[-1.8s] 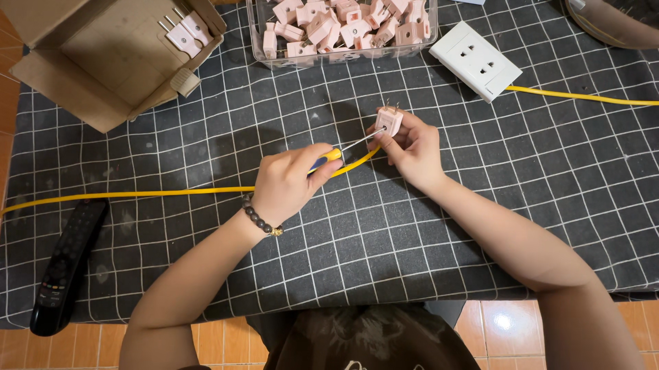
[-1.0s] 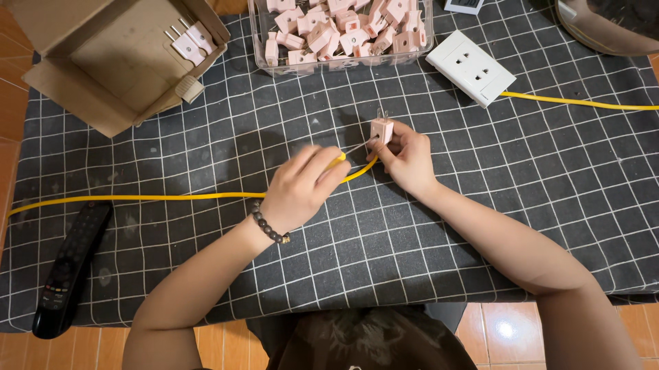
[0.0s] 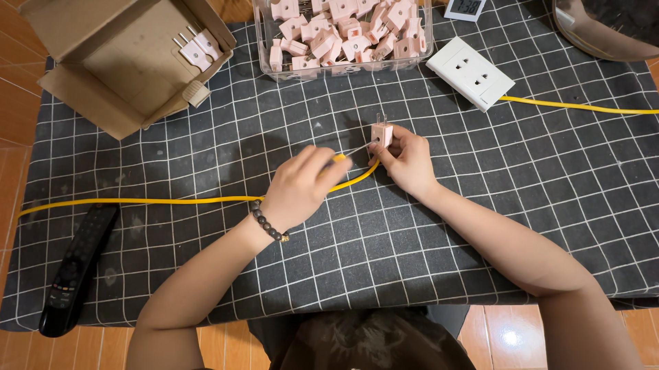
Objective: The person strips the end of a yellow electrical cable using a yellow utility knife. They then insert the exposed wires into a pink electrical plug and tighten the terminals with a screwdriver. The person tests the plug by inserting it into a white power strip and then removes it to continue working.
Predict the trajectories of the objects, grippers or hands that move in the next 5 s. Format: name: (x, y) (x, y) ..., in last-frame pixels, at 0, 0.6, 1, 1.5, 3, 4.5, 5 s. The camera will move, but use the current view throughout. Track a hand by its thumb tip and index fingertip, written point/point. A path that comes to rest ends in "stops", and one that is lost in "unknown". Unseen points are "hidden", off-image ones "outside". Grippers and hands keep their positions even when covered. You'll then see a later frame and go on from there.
yellow and blue screwdriver: (339, 158) (351, 155) (349, 153) (339, 162) (359, 156) (277, 125) (277, 125)
pink electrical plug: (381, 136) (380, 135) (381, 135) (381, 136) (391, 134) (372, 178) (385, 210)
yellow electrical cable: (198, 200) (200, 201) (200, 201) (200, 202) (203, 203) (197, 240) (196, 233)
left hand: (340, 167)/(348, 160) (347, 169)/(353, 161) (345, 168)/(354, 158) (346, 167)/(346, 154) (341, 171)/(358, 151) (371, 202)/(377, 187) (382, 224)/(383, 209)
right hand: (372, 142)/(373, 136) (370, 144)/(371, 137) (371, 142)/(371, 138) (371, 144)/(372, 137) (389, 148)/(389, 115) (366, 180)/(367, 180) (442, 92)/(487, 41)

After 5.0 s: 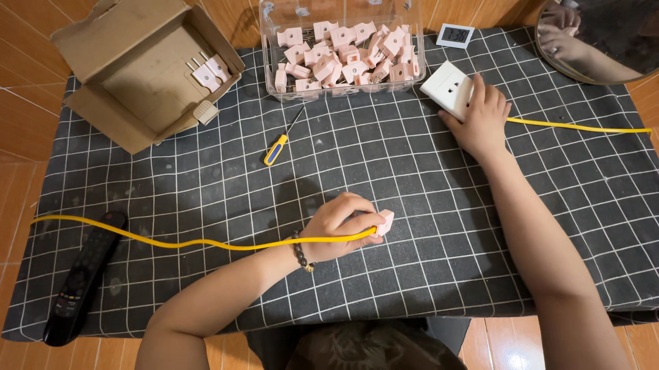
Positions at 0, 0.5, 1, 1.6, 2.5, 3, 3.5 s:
pink electrical plug: (384, 222) (347, 183) (357, 162) (350, 161) stops
yellow electrical cable: (206, 242) (191, 225) (199, 195) (193, 194) stops
white power strip: (460, 95) (377, 165) (371, 171) (361, 163) (366, 162) stops
left hand: (381, 236)/(382, 221) (350, 194)/(347, 173) (363, 169)/(359, 154) (353, 187)/(346, 133) (351, 190)/(345, 146) stops
right hand: (436, 113)/(476, 67) (380, 196)/(372, 131) (360, 200)/(365, 144) (359, 189)/(370, 133) outside unknown

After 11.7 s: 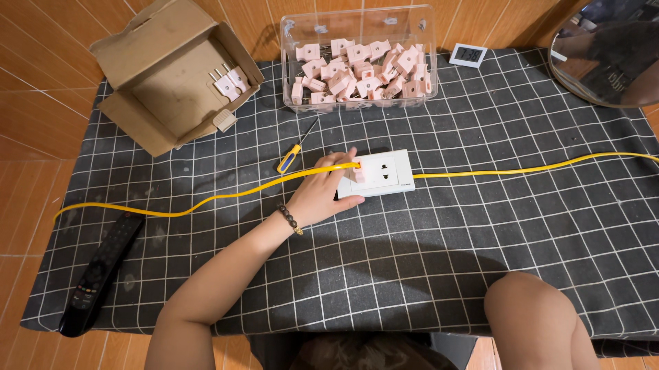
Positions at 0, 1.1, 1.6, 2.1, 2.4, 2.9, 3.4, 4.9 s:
pink electrical plug: (358, 172) (358, 172) (358, 172) (356, 166) (376, 152) (386, 163) (383, 168) (383, 168)
yellow electrical cable: (207, 199) (207, 199) (207, 199) (205, 197) (212, 199) (219, 193) (218, 202) (218, 202)

